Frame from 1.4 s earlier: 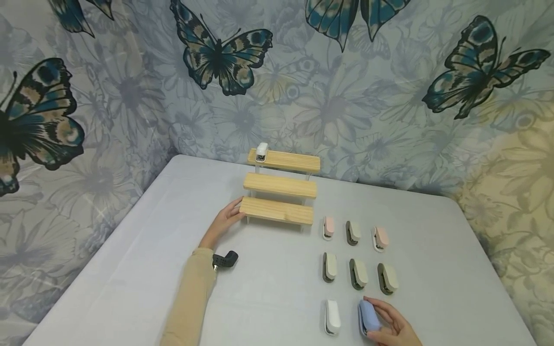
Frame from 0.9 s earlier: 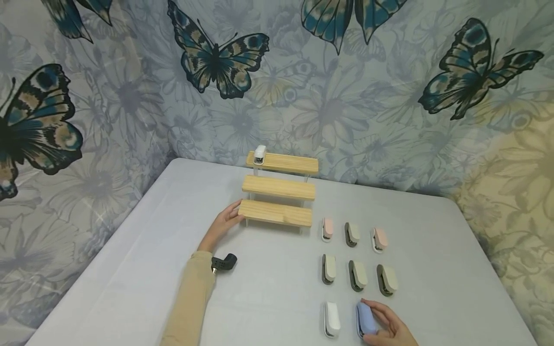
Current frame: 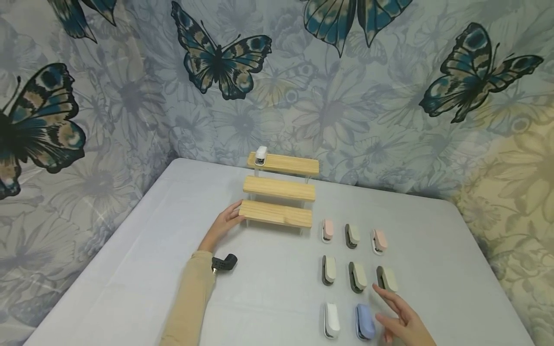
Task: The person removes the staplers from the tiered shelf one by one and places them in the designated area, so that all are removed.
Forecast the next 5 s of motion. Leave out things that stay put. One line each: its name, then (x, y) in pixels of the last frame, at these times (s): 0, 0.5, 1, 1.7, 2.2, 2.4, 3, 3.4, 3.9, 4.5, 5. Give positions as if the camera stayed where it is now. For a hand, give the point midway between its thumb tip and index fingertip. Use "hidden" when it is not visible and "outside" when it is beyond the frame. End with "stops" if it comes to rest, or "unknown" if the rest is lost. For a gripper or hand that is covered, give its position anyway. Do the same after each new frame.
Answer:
white mini stapler: (261, 156) (261, 156) (261, 156) (261, 156) (261, 156) (261, 156) (261, 156) (260, 154) (265, 159) (279, 170) (311, 201)
right hand: (381, 299) (371, 259) (343, 220) (298, 166) (282, 160) (279, 157) (270, 150) (265, 152) (272, 157) (286, 168) (318, 198)

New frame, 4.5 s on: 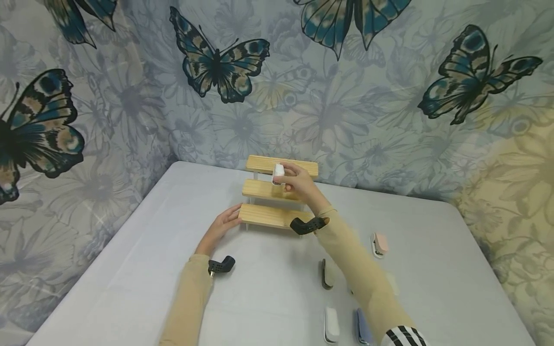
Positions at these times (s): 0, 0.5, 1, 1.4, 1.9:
white mini stapler: (278, 173) (310, 204) (347, 246) (381, 296) hidden
right hand: (285, 171) (316, 201) (353, 243) (386, 290) unknown

